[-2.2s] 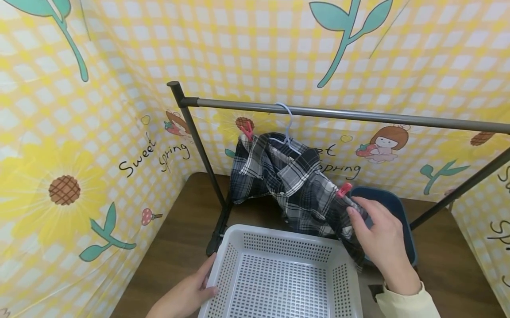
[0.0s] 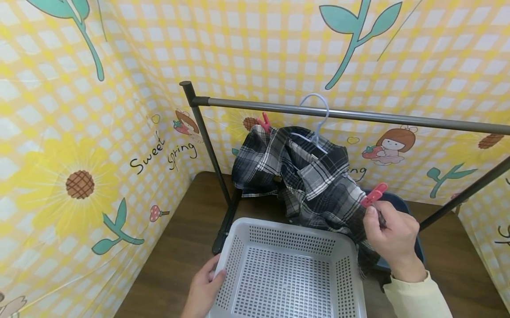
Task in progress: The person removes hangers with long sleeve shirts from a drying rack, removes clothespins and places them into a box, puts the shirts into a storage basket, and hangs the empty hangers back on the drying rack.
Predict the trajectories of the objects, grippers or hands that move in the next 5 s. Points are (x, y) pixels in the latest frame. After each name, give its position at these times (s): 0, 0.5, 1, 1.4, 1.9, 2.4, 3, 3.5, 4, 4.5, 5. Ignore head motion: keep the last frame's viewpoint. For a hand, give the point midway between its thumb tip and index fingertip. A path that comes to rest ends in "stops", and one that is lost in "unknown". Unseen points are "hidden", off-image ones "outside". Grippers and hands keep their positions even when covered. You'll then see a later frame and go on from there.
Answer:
black and white plaid shirt: (309, 179) (308, 182) (306, 189) (303, 203) (294, 219) (290, 226) (291, 229) (293, 231) (297, 232) stops
light blue hanger: (316, 137) (313, 143) (304, 156) (298, 169) (283, 193) (275, 213) (277, 217) (285, 218) (295, 220) (299, 224) (298, 224)
red clothespin: (374, 195) (375, 199) (380, 209) (385, 221) (372, 234) (364, 246) (363, 252) (369, 252) (371, 253) (369, 258) (370, 259)
red clothespin: (265, 123) (259, 127) (244, 144) (231, 160) (216, 192) (214, 213) (217, 216) (222, 223) (225, 222) stops
left hand: (217, 260) (217, 260) (218, 260) (217, 260) (216, 260) (199, 247) (211, 222) (221, 232) (224, 231) stops
right hand: (363, 208) (364, 213) (370, 224) (374, 233) (366, 246) (358, 259) (357, 265) (363, 263) (363, 249) (357, 252) (359, 252)

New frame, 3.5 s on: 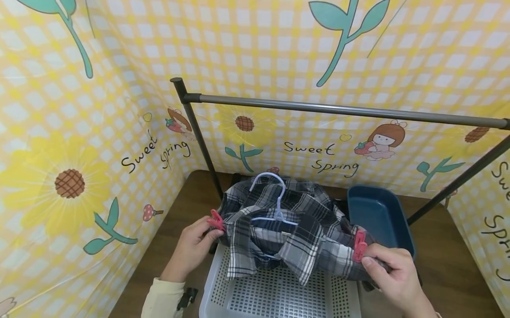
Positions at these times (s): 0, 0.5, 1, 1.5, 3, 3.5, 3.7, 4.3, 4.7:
light blue hanger: (279, 215) (289, 216) (292, 220) (292, 219) (294, 225) stops
red clothespin: (359, 246) (362, 246) (360, 252) (361, 252) (375, 238) (380, 230) (382, 229) (381, 225) (376, 227)
red clothespin: (216, 221) (219, 220) (221, 222) (221, 222) (225, 225) stops
left hand: (215, 229) (218, 228) (220, 229) (220, 230) (222, 233) stops
right hand: (354, 257) (354, 243) (349, 246) (350, 246) (371, 232) (368, 222) (367, 224) (366, 227) (365, 228)

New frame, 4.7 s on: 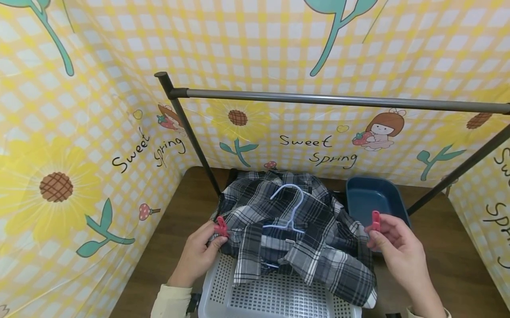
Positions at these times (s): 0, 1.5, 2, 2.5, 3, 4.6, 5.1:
red clothespin: (375, 223) (370, 218) (368, 215) (382, 205) (377, 194) (370, 191) (362, 188)
right hand: (363, 224) (361, 222) (359, 219) (371, 209) (369, 199) (362, 197) (356, 196)

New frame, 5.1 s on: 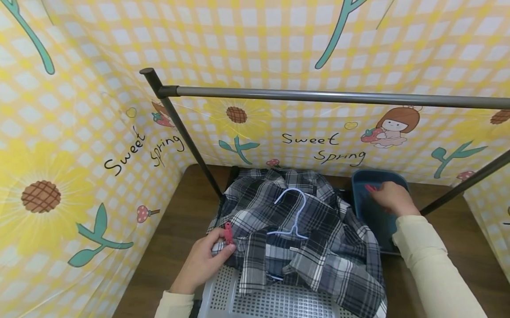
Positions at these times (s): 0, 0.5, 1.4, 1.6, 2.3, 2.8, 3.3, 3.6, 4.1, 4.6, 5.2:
black and white plaid shirt: (297, 232) (297, 232) (298, 232) (297, 232) (297, 234) (297, 235) (294, 236) (292, 239) (293, 236) (294, 238) (280, 235)
light blue hanger: (294, 230) (295, 230) (294, 230) (294, 230) (295, 231) (296, 232) (296, 233) (296, 239) (315, 232) (319, 236) (288, 235)
red clothespin: (371, 190) (371, 192) (373, 191) (373, 192) (373, 195) (372, 197) stops
left hand: (225, 242) (225, 243) (225, 243) (225, 243) (224, 246) (223, 248) (223, 248) (222, 250) (216, 246) stops
right hand: (364, 197) (362, 196) (362, 201) (362, 201) (368, 190) (338, 185) (291, 204) (291, 214) (312, 207) (315, 205) (269, 213)

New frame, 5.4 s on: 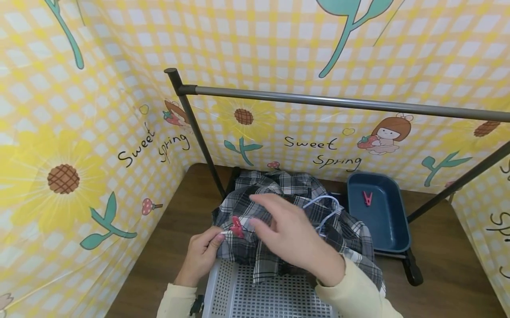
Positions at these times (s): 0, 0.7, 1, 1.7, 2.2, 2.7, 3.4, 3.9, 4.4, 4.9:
black and white plaid shirt: (287, 256) (296, 228) (297, 229) (296, 229) (298, 229) (298, 227) (302, 224) (266, 233) (280, 231) (289, 227)
light blue hanger: (320, 226) (317, 226) (318, 226) (317, 225) (316, 225) (317, 226) (316, 224) (315, 225) (330, 202) (299, 227)
red clothespin: (237, 227) (236, 229) (236, 227) (238, 223) (238, 218) (244, 211) (250, 206) (257, 199) (272, 192) (293, 188)
right hand: (242, 208) (221, 228) (222, 227) (226, 225) (226, 222) (234, 211) (238, 205) (247, 201) (263, 201) (283, 200)

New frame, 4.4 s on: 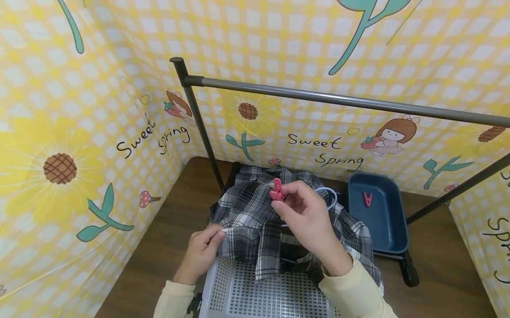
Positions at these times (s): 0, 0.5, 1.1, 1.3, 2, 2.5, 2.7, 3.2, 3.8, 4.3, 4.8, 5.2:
black and white plaid shirt: (280, 230) (290, 225) (292, 226) (293, 225) (296, 227) stops
light blue hanger: (332, 201) (300, 226) (314, 224) stops
red clothespin: (277, 191) (298, 187) (359, 183) (366, 189) (380, 196) (375, 200) (373, 201) (372, 200) hidden hidden hidden hidden
right hand: (267, 199) (287, 199) (347, 189) (356, 193) (368, 202) (364, 208) (361, 209) (358, 207) (357, 205) (358, 210) (358, 208) (356, 204)

